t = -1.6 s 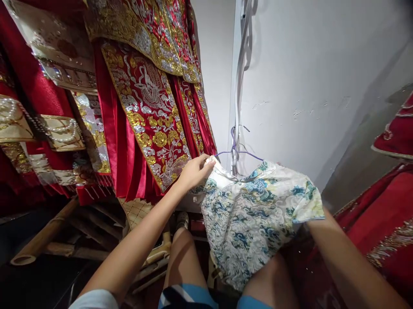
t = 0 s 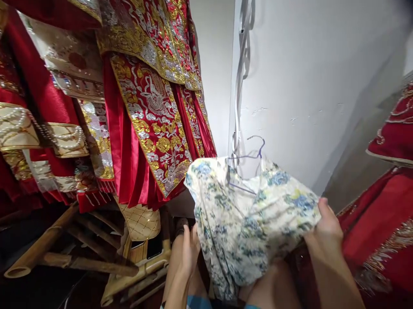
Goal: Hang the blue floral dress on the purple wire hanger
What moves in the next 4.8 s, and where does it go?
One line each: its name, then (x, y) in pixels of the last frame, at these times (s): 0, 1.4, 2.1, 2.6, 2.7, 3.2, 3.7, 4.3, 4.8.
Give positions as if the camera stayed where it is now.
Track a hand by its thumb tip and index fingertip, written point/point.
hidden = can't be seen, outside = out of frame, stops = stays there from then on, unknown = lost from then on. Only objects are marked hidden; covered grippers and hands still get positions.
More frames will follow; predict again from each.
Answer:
blue floral dress: (242, 219) (224, 210) (239, 203) (232, 207) (235, 205) (247, 212) (241, 214) (239, 217) (235, 214)
purple wire hanger: (248, 165) (242, 154) stops
right hand: (315, 197)/(305, 194) (238, 211)/(240, 227) (241, 218)/(238, 232) (247, 164)/(244, 170) (247, 168)/(242, 175) (253, 172)/(249, 183) (246, 177)/(243, 187) (245, 184)/(241, 195) (234, 192)/(238, 205)

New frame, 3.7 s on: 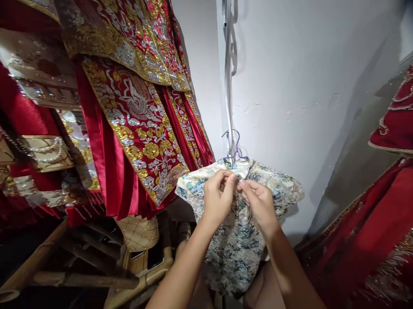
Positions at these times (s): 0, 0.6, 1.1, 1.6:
right hand: (240, 178)/(238, 189) (239, 186)/(236, 198) (228, 195)/(234, 209) (234, 181)/(234, 192)

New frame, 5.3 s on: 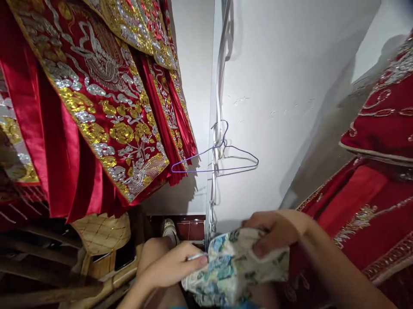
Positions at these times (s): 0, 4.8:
blue floral dress: (236, 268) (195, 216)
right hand: (256, 254)/(258, 258) (222, 234)/(220, 245)

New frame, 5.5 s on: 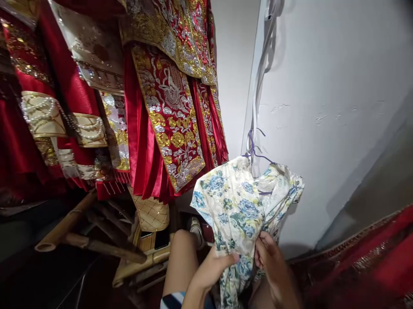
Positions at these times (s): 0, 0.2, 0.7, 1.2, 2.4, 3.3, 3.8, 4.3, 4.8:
blue floral dress: (242, 215) (243, 218) (238, 219) (249, 212) (249, 223) (256, 240) (278, 282) (258, 284) (233, 225)
left hand: (241, 257)/(238, 233) (243, 258)/(239, 235) (206, 232)/(200, 226) (249, 252)/(250, 258) (257, 179)/(256, 182) (220, 216)/(220, 220) (268, 247)/(270, 228) (231, 284)/(214, 269) (202, 205)/(202, 204)
right hand: (252, 235)/(254, 244) (256, 237)/(257, 245) (255, 245)/(260, 261) (246, 251)/(252, 263) (257, 188)/(261, 195) (272, 253)/(276, 271) unknown

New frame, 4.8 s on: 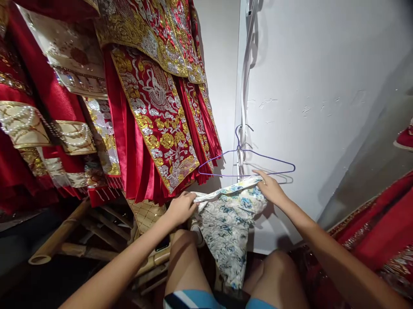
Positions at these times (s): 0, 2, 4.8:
blue floral dress: (229, 221) (252, 214) (231, 208)
left hand: (198, 204)/(198, 204) (203, 186)/(201, 176) (223, 224)/(219, 215)
right hand: (261, 184)/(252, 174) (317, 174)/(296, 177) (248, 225)/(251, 240)

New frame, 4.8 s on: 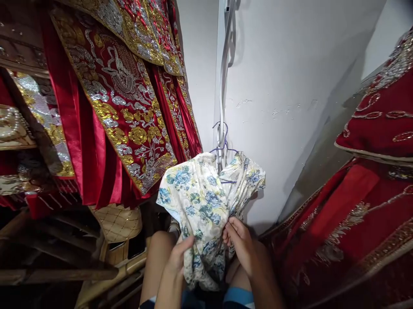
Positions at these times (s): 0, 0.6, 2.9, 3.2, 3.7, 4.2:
blue floral dress: (208, 206) (218, 201) (222, 198) (237, 222) (223, 273) (221, 241)
left hand: (199, 222)/(196, 214) (220, 238)/(221, 238) (177, 191)/(176, 192) (197, 212)/(197, 215) (216, 217)/(217, 220) (207, 268)/(212, 257)
right hand: (223, 221)/(226, 235) (218, 233)/(222, 247) (226, 211)/(230, 221) (261, 225)/(262, 233) (217, 243)/(208, 248) (222, 216)/(218, 203)

